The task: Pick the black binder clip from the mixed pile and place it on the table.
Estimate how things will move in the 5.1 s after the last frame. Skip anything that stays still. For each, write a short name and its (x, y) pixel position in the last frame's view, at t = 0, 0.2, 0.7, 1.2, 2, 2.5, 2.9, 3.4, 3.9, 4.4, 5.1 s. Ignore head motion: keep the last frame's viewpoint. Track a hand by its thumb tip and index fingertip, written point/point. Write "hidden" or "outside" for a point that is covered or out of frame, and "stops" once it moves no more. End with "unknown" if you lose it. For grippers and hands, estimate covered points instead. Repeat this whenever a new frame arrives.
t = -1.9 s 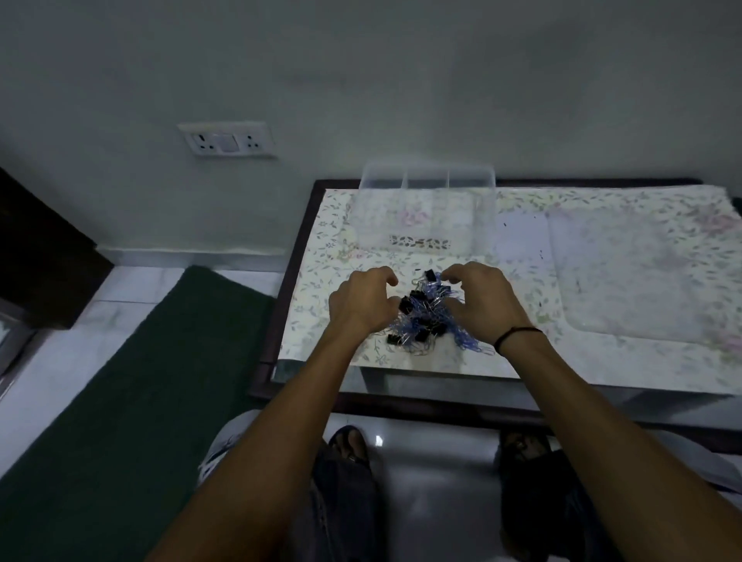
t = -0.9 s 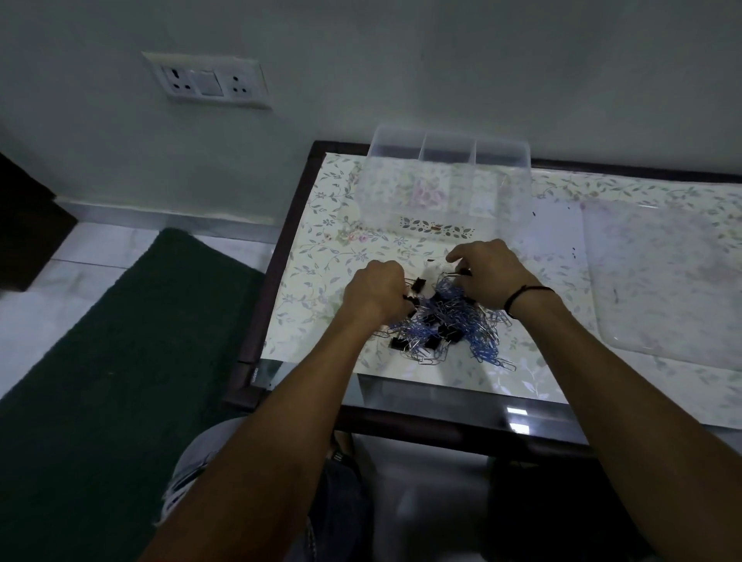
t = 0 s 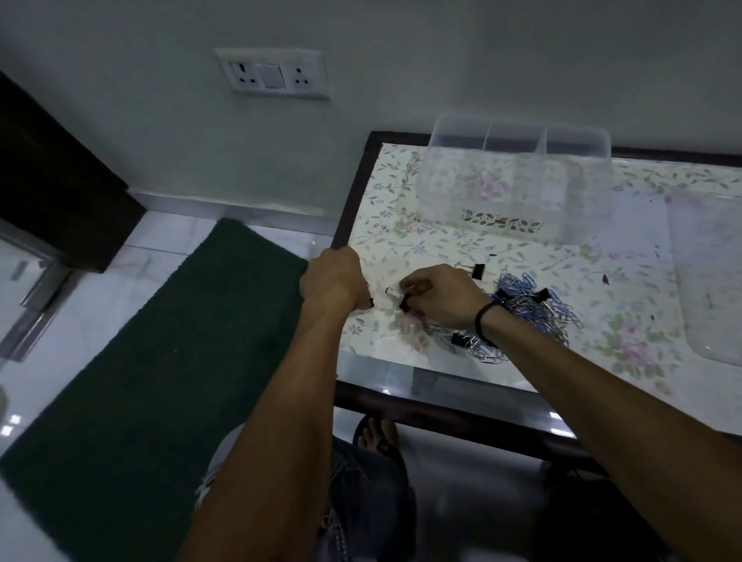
black binder clip: hidden hidden hidden (476, 331) (464, 291) (423, 264) (374, 303) stops
black binder clip: (478, 271) (478, 271) (478, 271) (478, 271) (480, 269) (452, 251) (402, 293) stops
left hand: (365, 305)/(355, 287) (379, 296)/(374, 278) (462, 350)/(462, 317) (468, 325)/(466, 322) (451, 286)/(455, 286) (414, 257)/(419, 257) (367, 282)/(366, 284) (460, 297)/(467, 295) (481, 303)/(497, 280) (478, 306)/(476, 290) (481, 306)/(477, 292)
right hand: (413, 297)/(403, 286) (438, 290)/(429, 270) (490, 304)/(472, 300) (504, 301)/(485, 284) (480, 273)/(477, 247) (446, 255)/(456, 255) (402, 297)/(412, 282) (509, 313)/(501, 313) (533, 331)/(510, 286) (509, 297)/(505, 286) (507, 296)/(496, 282)

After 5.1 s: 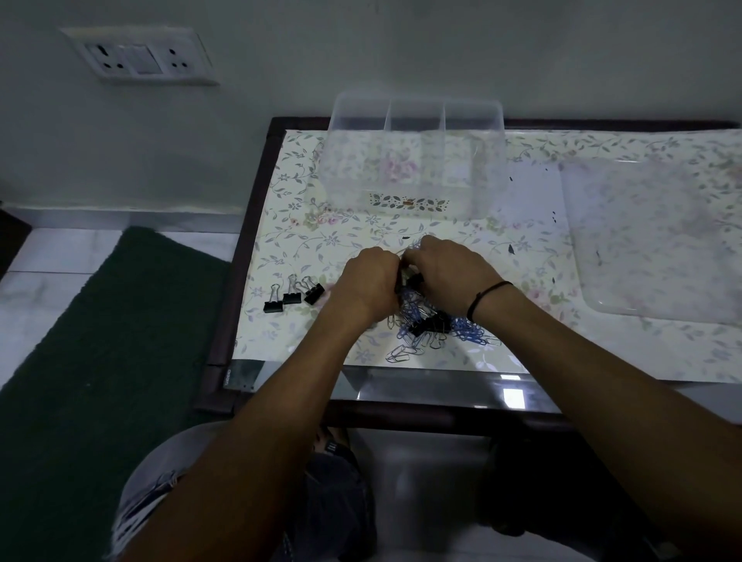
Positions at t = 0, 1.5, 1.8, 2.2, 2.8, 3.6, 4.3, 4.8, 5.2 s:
black binder clip: (401, 279) (308, 258) (272, 275) stops
black binder clip: (414, 279) (347, 247) (305, 278) (297, 289) stops
black binder clip: hidden hidden hidden hidden hidden (430, 296) (407, 260) (401, 256) (395, 253)
left hand: (396, 292)/(392, 277) (314, 269)/(315, 257) (265, 290)/(274, 279) (265, 273)/(266, 258) (424, 305)/(430, 293) (425, 286)/(429, 285) (399, 245)/(391, 254) (407, 262)/(398, 250) (402, 268)/(407, 257)
right hand: (420, 277)/(409, 265) (349, 240)/(348, 248) (308, 275)/(307, 275) (313, 274)/(310, 265) (457, 269)/(449, 269) (439, 270)/(430, 258) (437, 279)/(422, 258) (434, 284)/(437, 269) (425, 254)/(431, 252)

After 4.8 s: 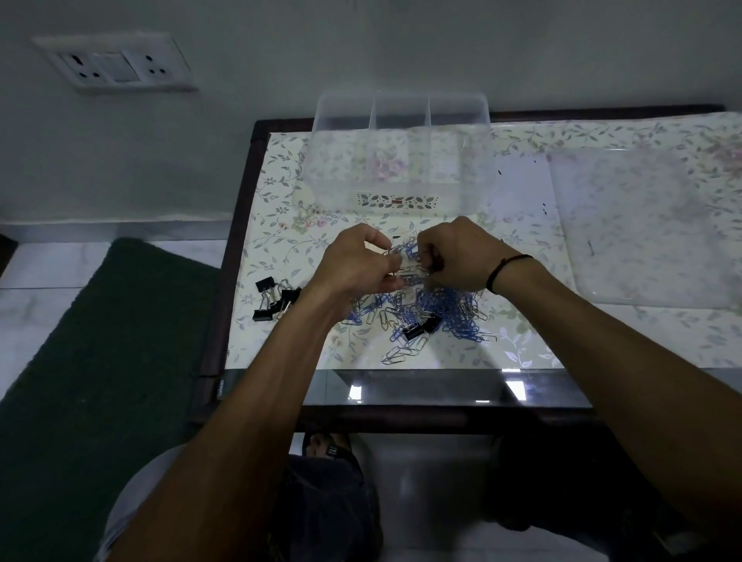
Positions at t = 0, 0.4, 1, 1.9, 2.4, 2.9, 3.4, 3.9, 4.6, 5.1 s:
black binder clip: (391, 256) (386, 254) (386, 252) (364, 246) (267, 272) (275, 266) (275, 265) (274, 264) (261, 295) hidden
black binder clip: (436, 263) (423, 259) (439, 257) (404, 273) (318, 263) (330, 277) (322, 235) (316, 241) (310, 275) (288, 289)
left hand: (398, 262)/(388, 250) (393, 268)/(397, 257) (399, 265)/(401, 252) (349, 221)/(368, 233) (262, 243)/(279, 251) (284, 246)/(284, 238) (296, 241)/(301, 231) (279, 232)/(274, 208) (258, 281)/(262, 274) (262, 246)/(273, 257)
right hand: (427, 283)/(429, 267) (415, 253)/(422, 250) (410, 221)/(427, 242) (373, 250)/(373, 273) (282, 272)/(312, 280) (279, 261)/(280, 275) (288, 251)/(289, 241) (276, 264)/(294, 262) (290, 243)/(294, 274) (302, 245)/(309, 270)

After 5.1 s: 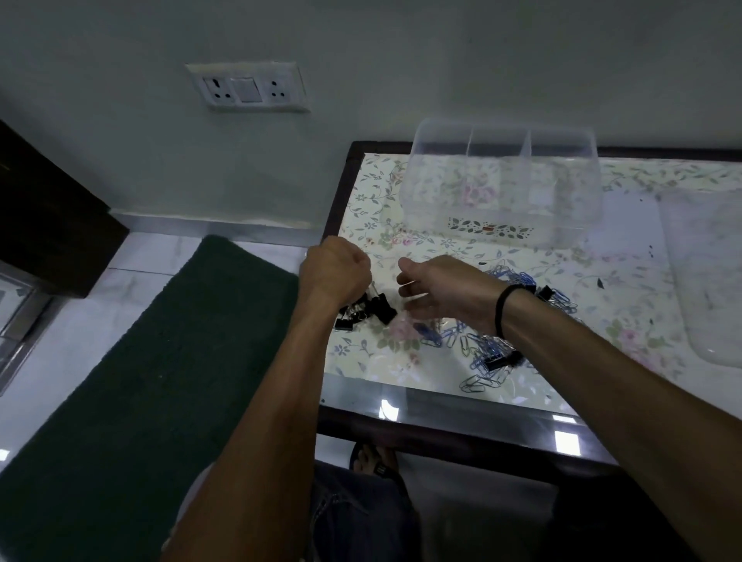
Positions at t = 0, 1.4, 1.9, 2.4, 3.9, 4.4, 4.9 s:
black binder clip: (496, 363) (492, 311) (481, 298) (484, 307) (339, 288) (344, 307) hidden
black binder clip: (514, 358) (518, 334) (525, 328) (543, 296) (384, 302) (381, 298) hidden
left hand: (358, 259)/(365, 270) (505, 323)/(503, 312) (495, 303)/(494, 313) (497, 296)/(501, 294) (352, 262)/(351, 278) (379, 240)/(367, 271) (484, 270)/(483, 268)
right hand: (399, 262)/(398, 287) (531, 329)/(521, 334) (520, 343)/(516, 335) (536, 307)/(531, 301) (384, 290)/(387, 292) (391, 296)/(391, 297) (548, 295)/(527, 280)

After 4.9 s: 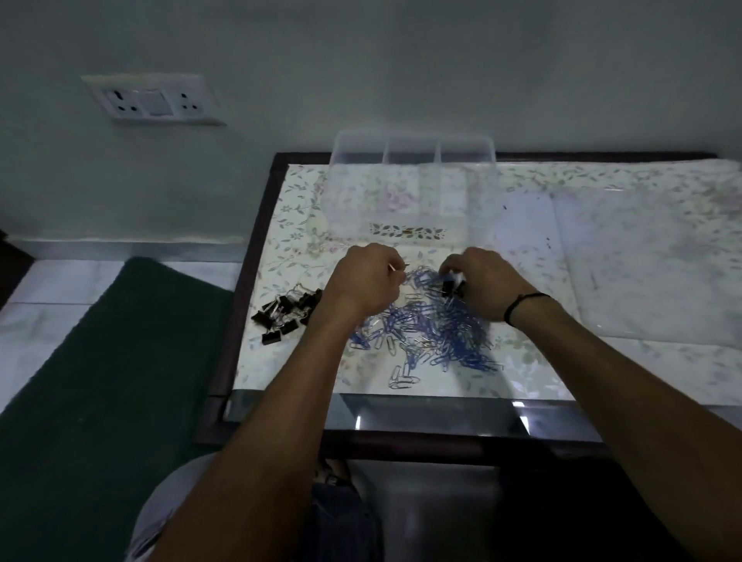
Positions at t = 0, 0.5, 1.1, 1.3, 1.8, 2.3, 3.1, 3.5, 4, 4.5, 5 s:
black binder clip: (447, 288) (454, 288) (452, 291) (459, 269) (449, 252) (455, 266) (436, 255) (433, 246) (430, 246) (413, 231) (423, 250)
black binder clip: (457, 287) (475, 294) (482, 294) (484, 281) (472, 281) hidden hidden (461, 268) (455, 266) (474, 259) hidden
left hand: (401, 271)/(402, 269) (439, 295)/(445, 281) (446, 295)/(448, 290) (460, 272)/(455, 273) (444, 256)/(443, 251) (445, 269)/(454, 263) (435, 268)/(435, 266) (432, 252)/(431, 257) (431, 260)/(433, 257) (412, 238)/(413, 231) (427, 260)/(424, 253)
right hand: (462, 289)/(444, 276) (464, 300)/(467, 283) (473, 299)/(469, 302) (472, 288)/(475, 289) (463, 284)/(453, 266) (457, 277)/(457, 285) (447, 264)/(449, 270) (448, 256)/(447, 260) (441, 255)/(441, 259) (456, 252)/(459, 258) (452, 293)/(459, 297)

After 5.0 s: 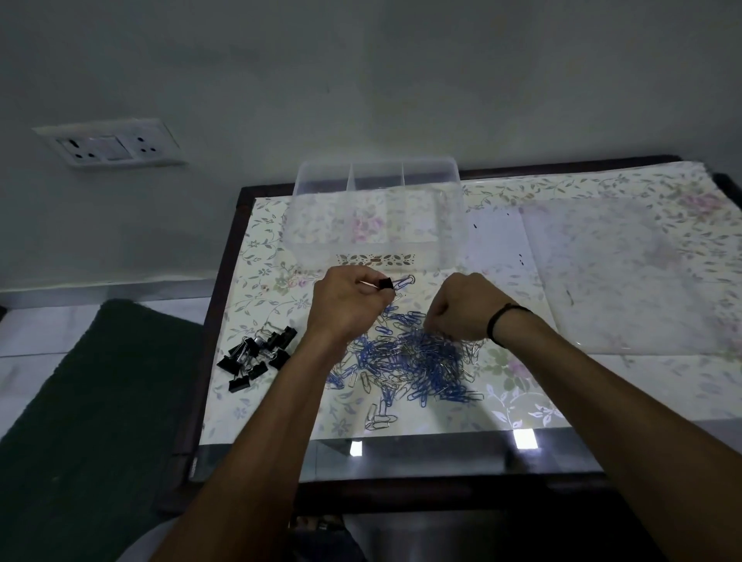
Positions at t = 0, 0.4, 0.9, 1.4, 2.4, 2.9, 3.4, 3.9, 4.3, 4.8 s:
black binder clip: (385, 284) (386, 277) (391, 280) (400, 276) (388, 278) (337, 287) (232, 346) hidden hidden hidden
black binder clip: hidden hidden hidden hidden hidden (405, 305) (274, 338) (286, 336) stops
left hand: (394, 290)/(391, 283) (393, 289)/(393, 284) (399, 293)/(395, 288) (404, 285)/(404, 273) (395, 290)/(391, 279) (346, 297)/(341, 293) (224, 349)/(230, 343) (243, 330)/(244, 321) (357, 333)/(352, 306) (402, 322)/(396, 284)
right hand: (425, 322)/(432, 325) (416, 254)/(413, 276) (411, 271)/(408, 283) (414, 279)/(408, 279) (416, 332)/(427, 333) (383, 293)/(391, 300) (259, 336)/(254, 333) (292, 319)/(280, 314) (417, 349)/(449, 285) (416, 347)/(424, 352)

